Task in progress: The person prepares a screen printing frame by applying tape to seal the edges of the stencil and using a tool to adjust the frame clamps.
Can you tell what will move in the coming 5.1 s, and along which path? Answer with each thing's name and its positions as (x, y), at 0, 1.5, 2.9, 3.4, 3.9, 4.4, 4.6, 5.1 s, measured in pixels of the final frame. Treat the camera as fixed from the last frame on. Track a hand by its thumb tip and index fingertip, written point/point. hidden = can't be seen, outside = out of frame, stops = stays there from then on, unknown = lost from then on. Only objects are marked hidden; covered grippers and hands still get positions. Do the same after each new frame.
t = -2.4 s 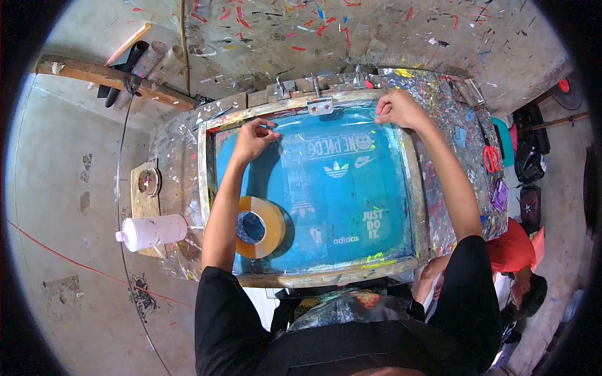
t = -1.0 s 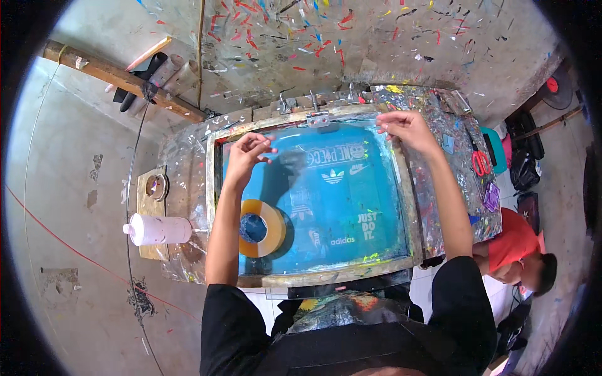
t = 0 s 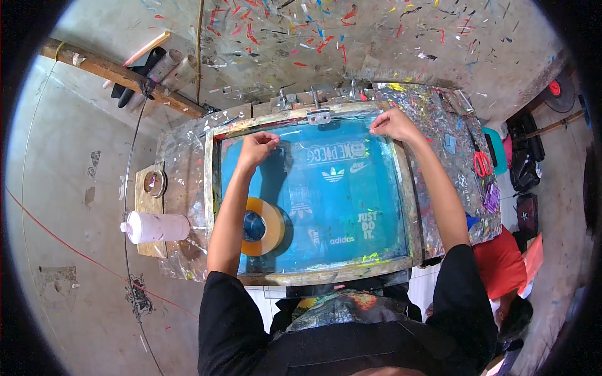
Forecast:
left hand: (277, 141)/(277, 139) (285, 143)/(285, 128) (280, 146)/(280, 144) (281, 147)/(280, 145) (288, 151)/(285, 143) (279, 144)/(280, 146) (279, 143)/(281, 144) (275, 141)/(274, 141)
right hand: (371, 134)/(371, 129) (373, 126)/(368, 124) (381, 136)/(377, 134) (384, 139)/(380, 136) (374, 134)/(373, 132) stops

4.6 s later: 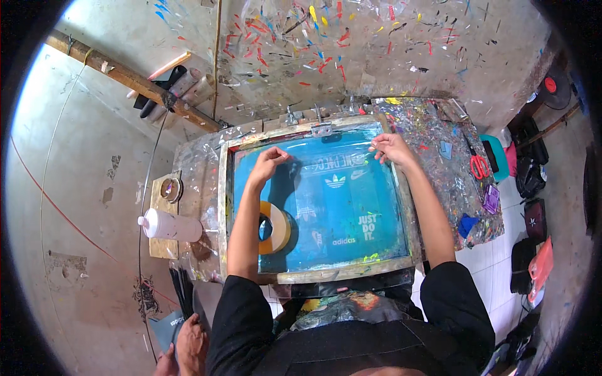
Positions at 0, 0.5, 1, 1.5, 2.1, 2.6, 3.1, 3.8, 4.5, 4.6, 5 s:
left hand: (286, 155)/(288, 156) (283, 154)/(282, 154) (282, 161)/(288, 157) (290, 163)/(289, 159) (286, 163)/(284, 162) (283, 164)/(282, 162) (308, 158)/(304, 155) (304, 165)/(299, 160) (297, 173)/(301, 169) (295, 176)/(296, 170) (282, 240)/(267, 224)
right hand: (371, 142)/(371, 144) (374, 146)/(367, 146) (370, 153)/(365, 147) (365, 155)/(365, 149) (367, 155)/(369, 152) (367, 157)/(371, 153) (368, 156)/(373, 151) (363, 157)/(362, 149) (362, 169)/(360, 163) (361, 173)/(361, 163) (292, 233)/(279, 200)

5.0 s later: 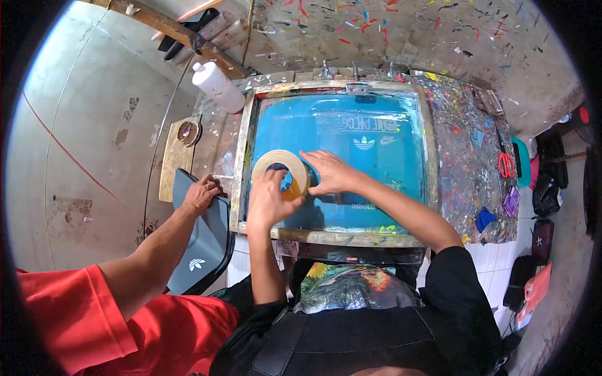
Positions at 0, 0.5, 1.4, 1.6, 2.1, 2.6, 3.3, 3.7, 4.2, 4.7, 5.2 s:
roll of clear yellowish packing tape: (280, 177) (291, 175) (248, 208) (245, 222) (271, 157) (285, 178) (290, 183) stops
strip of clear tape: hidden hidden (439, 324) (445, 334) (465, 194) (448, 127) (367, 116) (356, 112) (361, 117) (361, 120) (360, 115)
left hand: (300, 195)/(286, 176) (311, 197)/(293, 181) (282, 337)/(296, 315) (284, 341)/(300, 325) (300, 179)/(295, 169) (316, 191)/(307, 165) (333, 128)/(333, 124) (321, 108)/(314, 111) (327, 110)/(324, 112) (328, 116)/(318, 113) (312, 117)/(304, 103)
right hand: (311, 190)/(303, 153) (317, 174)/(316, 170) (541, 277)/(544, 273) (542, 276)/(547, 270) (500, 184)/(500, 176) (445, 131)/(426, 108) (403, 103)/(404, 101) (390, 103)/(393, 106) (395, 108)/(399, 111) (398, 118)/(402, 122) (403, 119)/(410, 115)

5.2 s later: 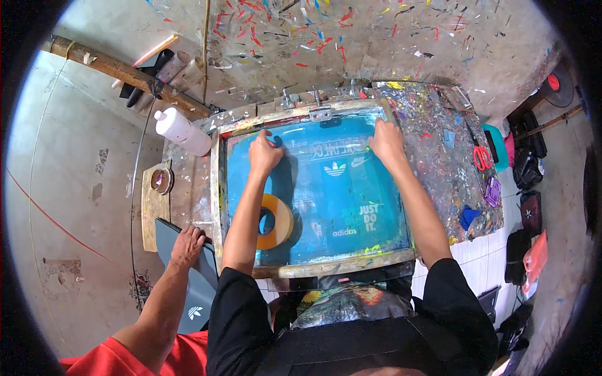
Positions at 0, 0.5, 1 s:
strip of clear tape: (327, 139) (329, 142) (316, 145)
left hand: (280, 149)/(270, 135) (304, 148)/(304, 147) (265, 148)/(262, 136)
right hand: (370, 135)/(377, 130) (350, 143)/(349, 142) (336, 166)/(324, 151)

